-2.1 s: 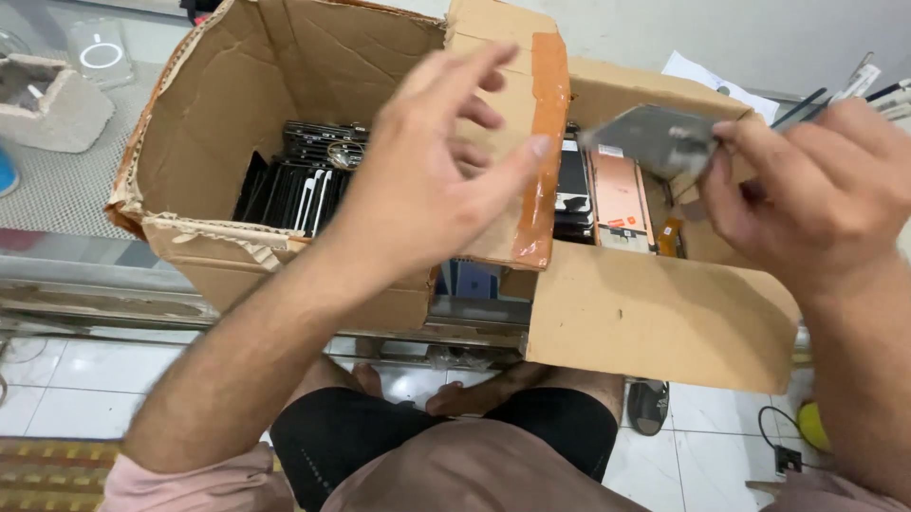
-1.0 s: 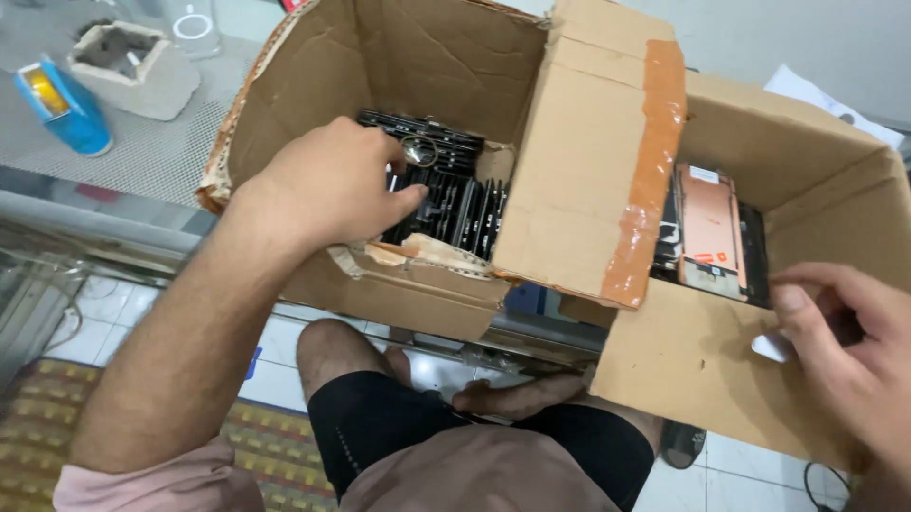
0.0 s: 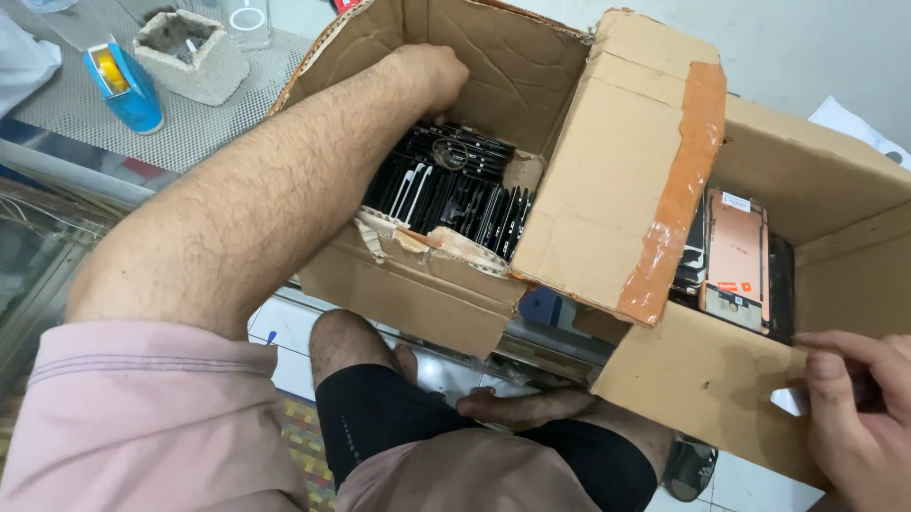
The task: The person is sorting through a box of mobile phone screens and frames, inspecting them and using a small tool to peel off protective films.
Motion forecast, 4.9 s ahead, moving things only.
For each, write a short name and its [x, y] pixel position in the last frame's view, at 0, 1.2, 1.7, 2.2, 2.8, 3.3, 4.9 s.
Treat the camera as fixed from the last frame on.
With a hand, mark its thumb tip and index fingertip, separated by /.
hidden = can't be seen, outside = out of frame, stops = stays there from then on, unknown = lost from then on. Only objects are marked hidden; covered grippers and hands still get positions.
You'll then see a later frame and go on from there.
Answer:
gold-backed phone screen with orange flex cable: hidden [472, 126] [485, 128] [445, 84] [469, 56] [518, 92] [712, 193]
left hand: [437, 123]/[446, 98] [456, 116]/[446, 87] [461, 111]/[455, 101] [429, 78]/[425, 51] [442, 61]/[420, 56] [533, 103]/[501, 85] [717, 218]/[721, 219]
right hand: [823, 353]/[807, 342] [829, 357]/[815, 345] [825, 349]/[815, 341] [805, 343]/[816, 334] outside/[799, 511] outside unknown

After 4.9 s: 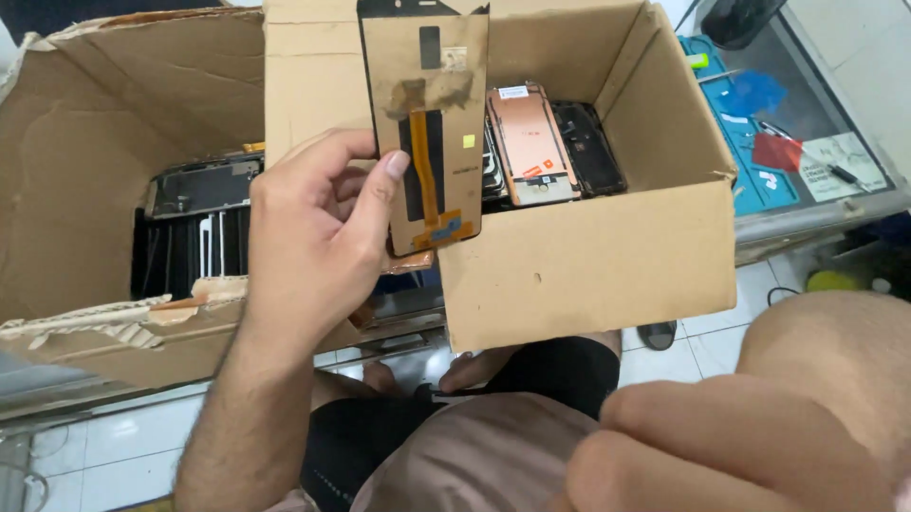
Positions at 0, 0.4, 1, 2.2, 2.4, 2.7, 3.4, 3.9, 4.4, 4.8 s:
thin metal pry tool: hidden hidden [591, 203] [632, 86] outside [660, 63] [629, 172] [625, 258] [630, 257] [622, 258]
gold-backed phone screen with orange flex cable: [428, 125] [422, 127] [445, 131] [496, 100] [605, 41] [623, 108] [578, 154] stops
black phone screen with silver border: [204, 188] [204, 188] [204, 188] [204, 188] [204, 188] [204, 188] [204, 188] [204, 188] [217, 201] [202, 197]
left hand: [398, 160]/[412, 156] [402, 154]/[412, 142] [393, 164]/[409, 157] [401, 176]/[391, 140] [334, 211]/[304, 164] [241, 170]/[235, 179] [255, 189]/[251, 202] [171, 137]/[151, 139] [227, 212]/[222, 195] [219, 182]/[207, 165]

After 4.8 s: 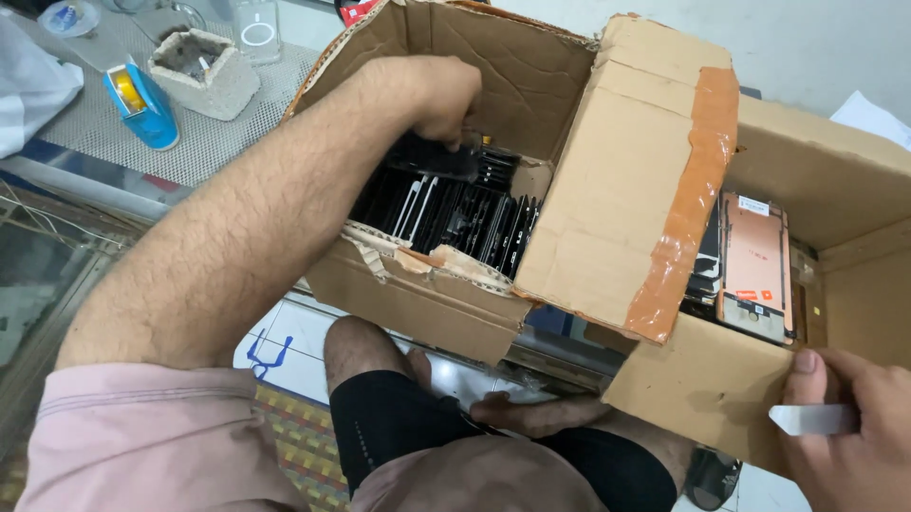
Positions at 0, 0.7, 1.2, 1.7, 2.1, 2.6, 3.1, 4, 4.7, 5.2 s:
thin metal pry tool: [813, 420] [828, 413] [843, 441] [799, 410] [796, 412] [871, 399] [818, 348] [896, 288] [876, 167] [864, 174]
black phone screen with silver border: [431, 156] [639, 99] [777, 235] [786, 242] [775, 242] [790, 252] [795, 255] [863, 251] [791, 123] [780, 114]
left hand: [452, 151]/[449, 132] [629, 4]/[623, 1] [756, 171]/[773, 169] [764, 191]/[785, 181] [755, 205]/[778, 203] [761, 221]/[780, 210] [764, 222]/[792, 196] [809, 197]/[868, 157] [762, 81]/[816, 27] [747, 76]/[755, 65]
right hand: [803, 357]/[798, 376] [792, 360]/[804, 350] [800, 365]/[826, 356] [767, 331]/[775, 309] [763, 323]/[763, 312] [823, 398]/[850, 322] [823, 348]/[833, 341] [875, 285]/outside [862, 165]/[890, 139] [847, 176]/[876, 152]

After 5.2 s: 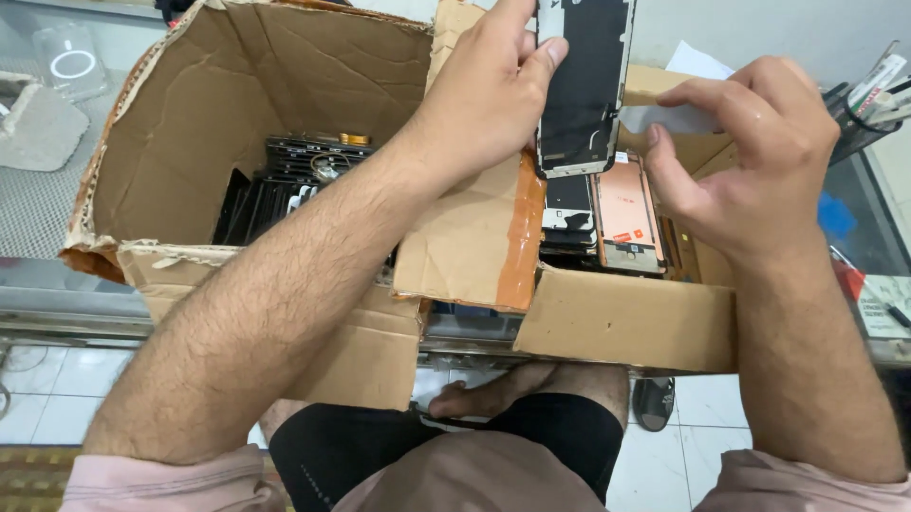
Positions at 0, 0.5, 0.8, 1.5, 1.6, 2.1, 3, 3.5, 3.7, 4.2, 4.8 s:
thin metal pry tool: [669, 119] [654, 126] [635, 131] [638, 138] [635, 139] [629, 143] [619, 141] [624, 138] [628, 138] [638, 133] [630, 145]
black phone screen with silver border: [584, 78] [579, 90] [578, 93] [571, 100] [569, 100] [562, 104] [552, 92] [559, 93] [562, 95] [564, 89] [564, 87]
left hand: [555, 48]/[559, 35] [554, 45]/[510, 81] [556, 41]/[510, 84] [533, 52]/[511, 81] [529, 53]/[510, 80] [547, 44]/[519, 90] [554, 73]/[567, 60] [559, 74]/[579, 52] [563, 75]/[583, 58] [563, 64]/[577, 54] [556, 62]/[554, 60]
right hand: [658, 123]/[673, 99] [638, 132]/[646, 109] [628, 124]/[639, 119] [616, 140]/[625, 120] [612, 144]/[622, 121] [610, 149]/[618, 124] [600, 143]/[615, 118] [612, 134]/[625, 116] [604, 143]/[624, 118] [619, 136]/[643, 111] [605, 154]/[629, 128]

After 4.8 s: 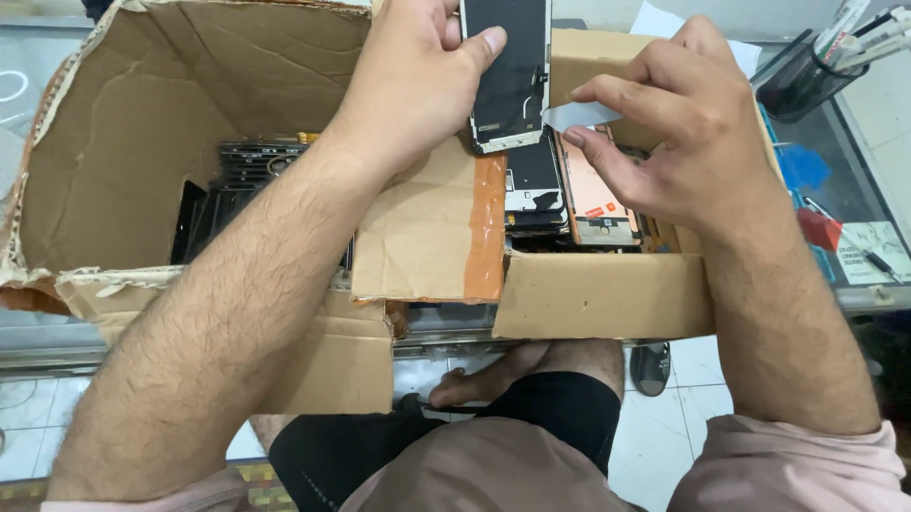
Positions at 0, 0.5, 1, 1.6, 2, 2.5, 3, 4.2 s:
thin metal pry tool: [584, 115] [581, 117] [582, 118] [582, 116] [585, 113] [587, 106] [593, 98] [605, 100]
black phone screen with silver border: [508, 60] [508, 64] [510, 66] [514, 71] [514, 67] [516, 69] [520, 70] [529, 75]
left hand: [498, 34]/[493, 32] [495, 35]/[448, 56] [497, 33]/[437, 59] [499, 35]/[448, 70] [497, 29]/[453, 63] [502, 35]/[467, 73] [501, 33]/[484, 61] [516, 42]/[497, 77]
right hand: [560, 127]/[580, 98] [558, 129]/[572, 102] [547, 131]/[574, 106] [559, 123]/[569, 110] [563, 118]/[570, 106] [561, 110]/[573, 91] [563, 106]/[574, 91] [574, 104]/[592, 89]

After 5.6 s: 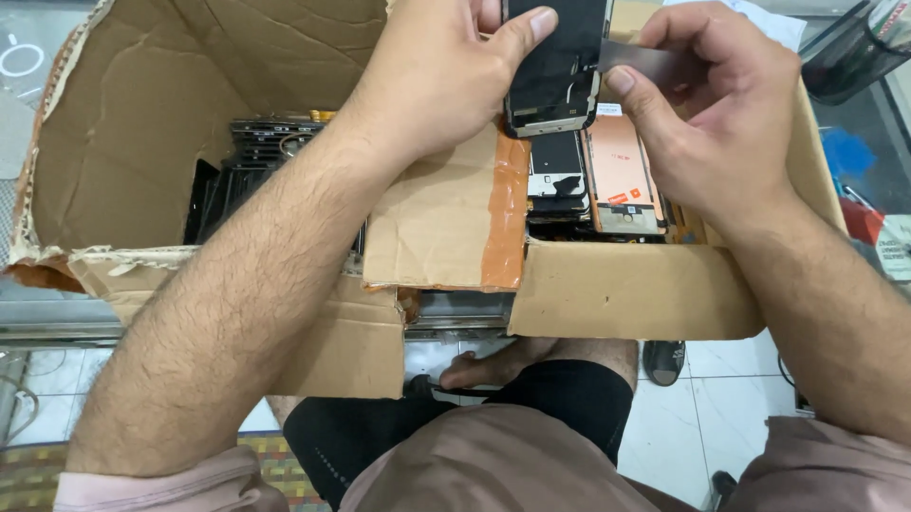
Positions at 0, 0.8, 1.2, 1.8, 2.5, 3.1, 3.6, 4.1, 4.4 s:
thin metal pry tool: [649, 64] [660, 58] [666, 47] [669, 48] [664, 37] [710, 29] [749, 22] [694, 34] [686, 43]
black phone screen with silver border: [558, 48] [563, 58] [565, 59] [566, 62] [566, 78] [564, 61] stops
left hand: [546, 15]/[489, 57] [552, 33]/[486, 70] [557, 33]/[498, 62] [558, 41]/[505, 72] [565, 59]/[543, 55] [559, 39]/[519, 52] [556, 44]/[525, 49] [559, 42]/[564, 37] [559, 40]/[559, 36]
right hand: [610, 65]/[638, 50] [618, 58]/[645, 41] [630, 50]/[647, 27] [637, 48]/[661, 25] [639, 42]/[666, 19] [654, 67]/[713, 36] [756, 2]/[705, 35] [683, 9]/[708, 34] [665, 22]/[696, 41]

